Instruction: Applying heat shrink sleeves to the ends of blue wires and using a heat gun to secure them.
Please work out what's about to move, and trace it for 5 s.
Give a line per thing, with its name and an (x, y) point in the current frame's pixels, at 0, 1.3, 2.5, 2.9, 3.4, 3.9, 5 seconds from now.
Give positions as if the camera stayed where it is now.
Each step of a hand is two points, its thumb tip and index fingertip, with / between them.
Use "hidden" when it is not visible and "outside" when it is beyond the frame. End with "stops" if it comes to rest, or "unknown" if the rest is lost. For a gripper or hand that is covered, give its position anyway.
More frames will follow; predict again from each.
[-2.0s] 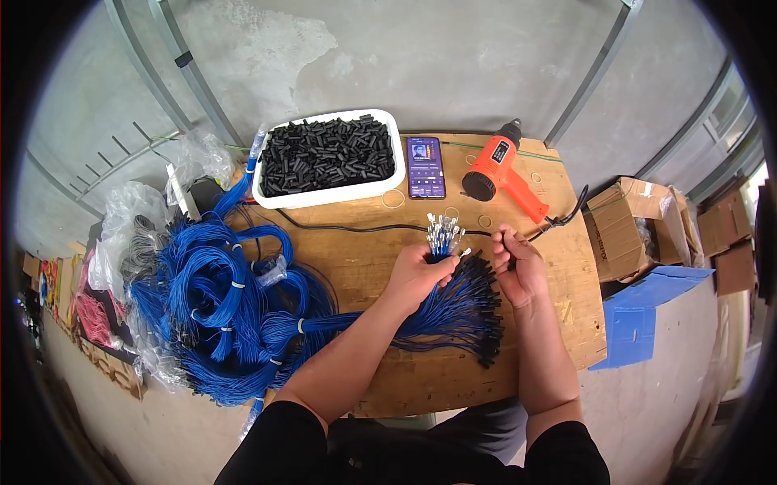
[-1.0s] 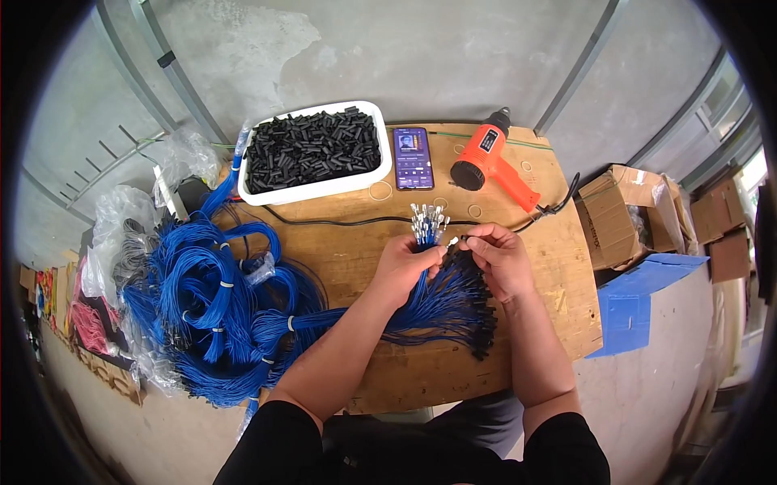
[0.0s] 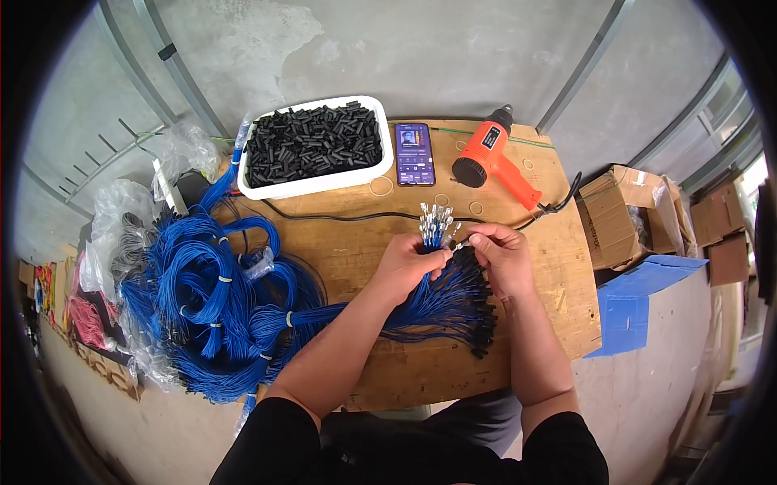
right hand: (473, 236)/(469, 230) (482, 230)/(472, 237) (485, 230)/(484, 225) (478, 238)/(478, 234) (474, 241)/(475, 239) (471, 242)/(471, 241) (499, 223)/(498, 215)

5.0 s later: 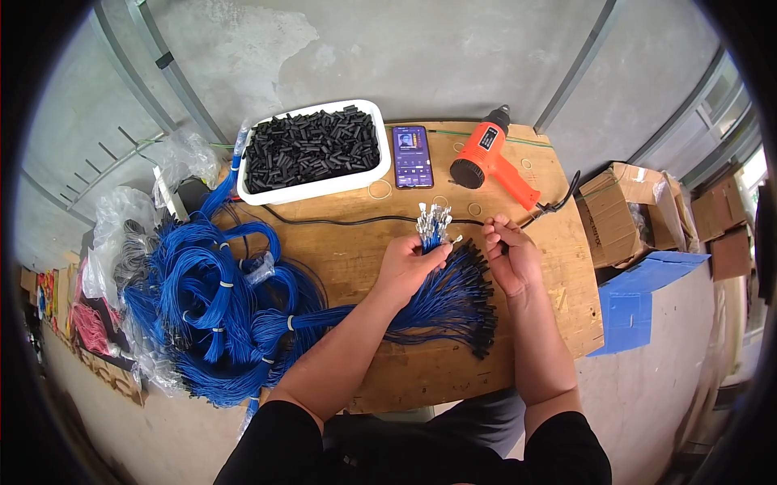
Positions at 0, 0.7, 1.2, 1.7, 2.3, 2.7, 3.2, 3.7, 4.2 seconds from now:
black heat shrink sleeve: (490, 226) (488, 224) (466, 237) (464, 240) (462, 242) (468, 237) (464, 245) (468, 244) hidden
right hand: (499, 224)/(497, 215) (496, 221)/(491, 217) (473, 237)/(471, 229) (471, 239)/(469, 231) (470, 241)/(467, 236) (480, 234)/(473, 226) (478, 234)/(469, 238) (485, 227)/(476, 231) (469, 240)/(467, 234)

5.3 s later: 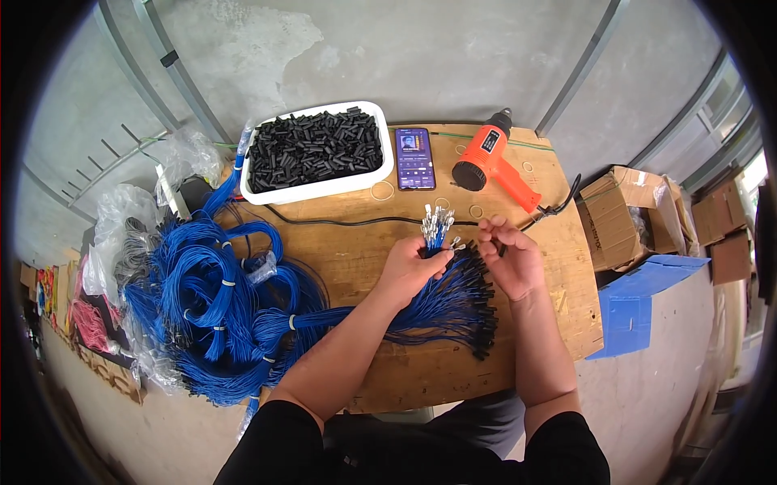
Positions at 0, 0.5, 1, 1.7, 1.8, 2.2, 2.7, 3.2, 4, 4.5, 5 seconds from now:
black heat shrink sleeve: hidden (490, 229) (489, 230) (489, 228) (488, 227) (475, 235) (463, 239) (464, 239) (461, 247) stops
right hand: (496, 235)/(497, 225) (494, 235)/(496, 223) (494, 231)/(495, 223) (491, 229)/(486, 216) (492, 227)/(487, 217) (483, 233)/(474, 226) (469, 241)/(466, 230) (470, 242)/(466, 230) (470, 246)/(467, 242) stops

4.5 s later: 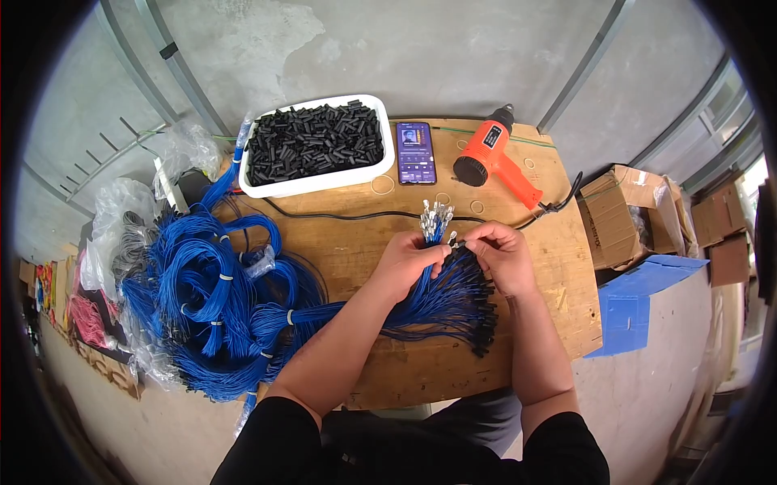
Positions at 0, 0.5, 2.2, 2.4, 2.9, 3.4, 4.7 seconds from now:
right hand: (469, 241)/(466, 237) (468, 237)/(466, 234) (478, 233)/(471, 237) (475, 234)/(468, 239) (527, 211)/(514, 214) (533, 220)/(532, 219) (500, 220)/(494, 208)

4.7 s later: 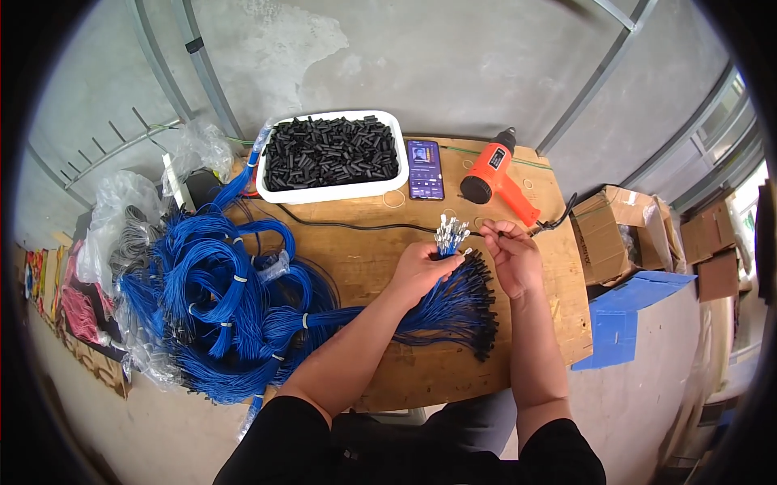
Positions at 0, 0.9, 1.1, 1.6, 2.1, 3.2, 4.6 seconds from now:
black heat shrink sleeve: (501, 234) (502, 238) (504, 240) (505, 239) (508, 238) (473, 250) (476, 253)
right hand: (502, 235)/(497, 224) (506, 236)/(503, 230) (508, 243)/(508, 233) (511, 235)/(506, 228) (508, 239)/(509, 227) (483, 250)/(481, 242) (486, 245)/(483, 243)

